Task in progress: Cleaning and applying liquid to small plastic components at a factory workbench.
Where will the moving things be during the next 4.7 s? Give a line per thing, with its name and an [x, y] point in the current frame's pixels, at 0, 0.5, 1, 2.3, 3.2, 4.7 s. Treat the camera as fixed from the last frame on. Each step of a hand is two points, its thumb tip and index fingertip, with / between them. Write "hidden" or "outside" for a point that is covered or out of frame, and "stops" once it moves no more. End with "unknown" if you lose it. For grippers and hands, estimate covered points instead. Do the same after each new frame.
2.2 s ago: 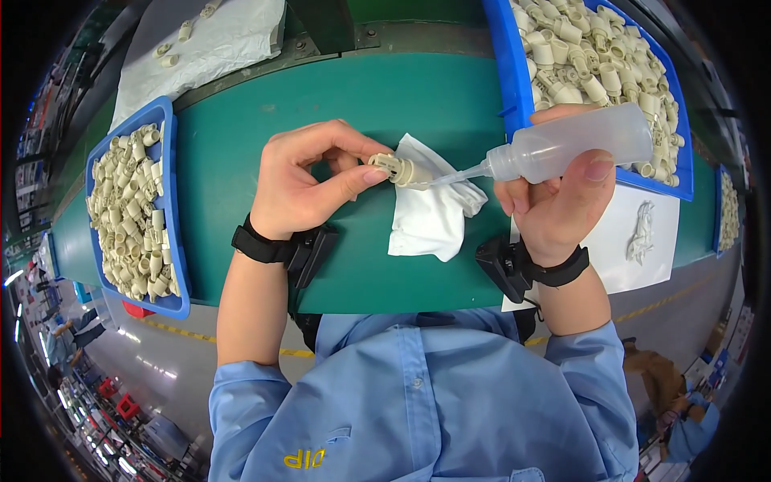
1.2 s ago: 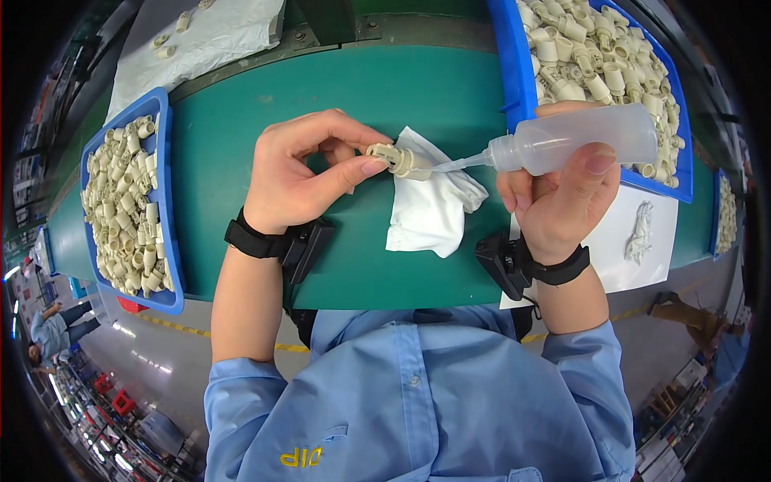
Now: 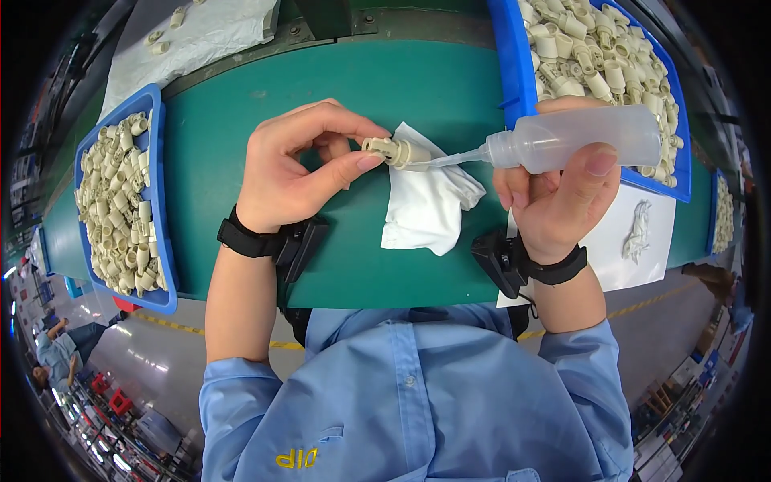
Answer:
cream plastic connector: [398, 153] [396, 152] [390, 156] [394, 150] [397, 152] [359, 143]
translucent squeeze bottle with needle nozzle: [571, 140] [570, 143] [568, 150] [564, 147] [576, 148] [589, 148]
left hand: [372, 159]/[374, 139] [368, 158]/[375, 136] [360, 152]/[375, 134] [356, 146]/[379, 142] [367, 146]/[380, 133] [331, 135]/[334, 122]
right hand: [600, 153]/[544, 107] [596, 157]/[547, 105] [584, 164]/[543, 112] [595, 173]/[537, 101] [618, 173]/[549, 100] [601, 170]/[545, 101]

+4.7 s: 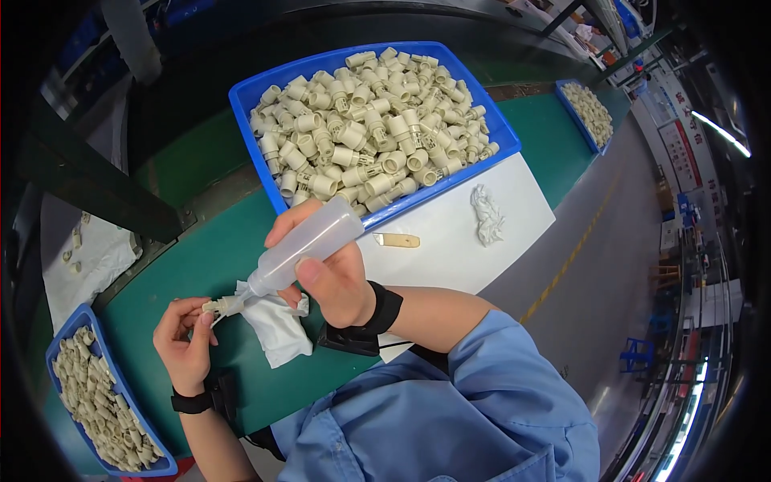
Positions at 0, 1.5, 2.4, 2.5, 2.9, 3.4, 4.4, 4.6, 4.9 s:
cream plastic connector: [224, 306] [238, 310] [239, 310] [239, 310] [238, 312] [240, 312] [245, 328] [227, 307] [205, 300]
translucent squeeze bottle with needle nozzle: [306, 246] [310, 269] [298, 276] [298, 277] [297, 275] [297, 274] [300, 268] [313, 251] [311, 257]
left hand: [204, 310]/[203, 300] [225, 313]/[222, 304] [226, 313]/[222, 302] [225, 313]/[222, 302] [224, 316]/[222, 305] [221, 315]/[225, 308] [220, 332]/[229, 331] [203, 318]/[211, 310] [188, 310]/[192, 294]
right hand: [300, 265]/[274, 233] [296, 302]/[306, 220] [285, 308]/[292, 222] [285, 309]/[292, 221] [281, 306]/[292, 219] [282, 302]/[290, 218] [286, 290]/[293, 212] [311, 270]/[299, 203] [307, 278]/[298, 210]

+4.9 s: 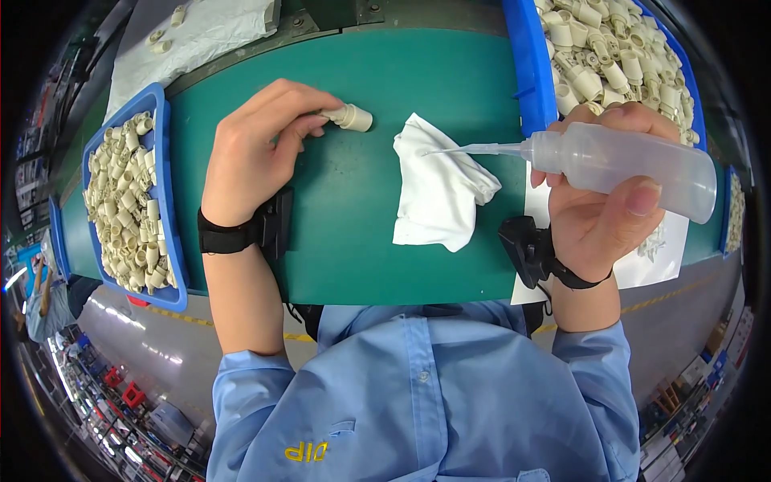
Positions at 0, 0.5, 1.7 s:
cream plastic connector: [347, 117] [353, 132] [367, 147]
translucent squeeze bottle with needle nozzle: [623, 166] [584, 169] [500, 154]
left hand: [312, 120]/[333, 100] [331, 134]/[352, 115] [335, 137]/[355, 117]
right hand: [642, 197]/[608, 95] [587, 195]/[572, 101] [464, 178]/[481, 115]

